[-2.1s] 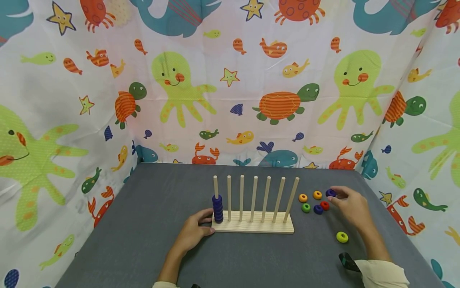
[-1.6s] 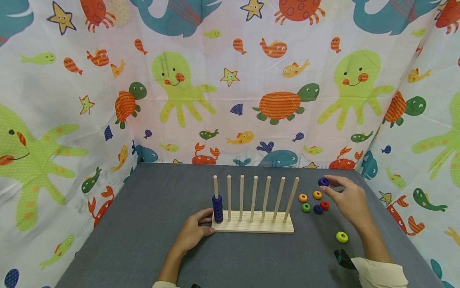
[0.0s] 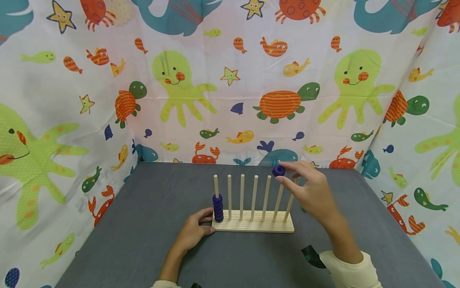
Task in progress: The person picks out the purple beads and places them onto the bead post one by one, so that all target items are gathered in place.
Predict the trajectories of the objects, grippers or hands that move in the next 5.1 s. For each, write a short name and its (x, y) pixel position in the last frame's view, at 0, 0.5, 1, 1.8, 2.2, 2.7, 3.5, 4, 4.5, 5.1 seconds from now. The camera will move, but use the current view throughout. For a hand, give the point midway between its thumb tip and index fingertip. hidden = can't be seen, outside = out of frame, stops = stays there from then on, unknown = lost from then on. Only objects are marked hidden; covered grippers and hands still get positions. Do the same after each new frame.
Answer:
purple bead: (278, 171) (260, 174) (243, 177) (225, 178) (220, 176) (217, 174) (217, 193) stops
right hand: (280, 173) (262, 175) (246, 179) (228, 179) (222, 178) (219, 175) (223, 175) (242, 174) (274, 175) (306, 178)

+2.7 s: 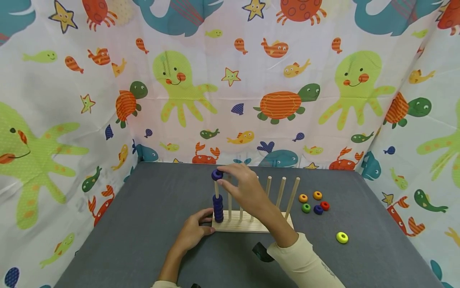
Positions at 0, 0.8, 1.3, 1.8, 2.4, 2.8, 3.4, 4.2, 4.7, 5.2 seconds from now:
purple bead: (217, 174) (217, 193) stops
right hand: (220, 175) (223, 175) (243, 175) (274, 175) (306, 179) (314, 186) (317, 200) (316, 209) (317, 213) (318, 204)

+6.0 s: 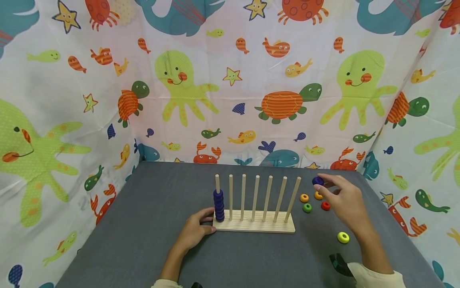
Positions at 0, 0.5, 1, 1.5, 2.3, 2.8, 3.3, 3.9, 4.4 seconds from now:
purple bead: (318, 182) (309, 171) (289, 170) (270, 172) (233, 176) (224, 176) (219, 174) (218, 175) (218, 188)
right hand: (316, 181) (309, 172) (291, 172) (272, 174) (236, 177) (226, 177) (222, 175) (220, 175) unknown

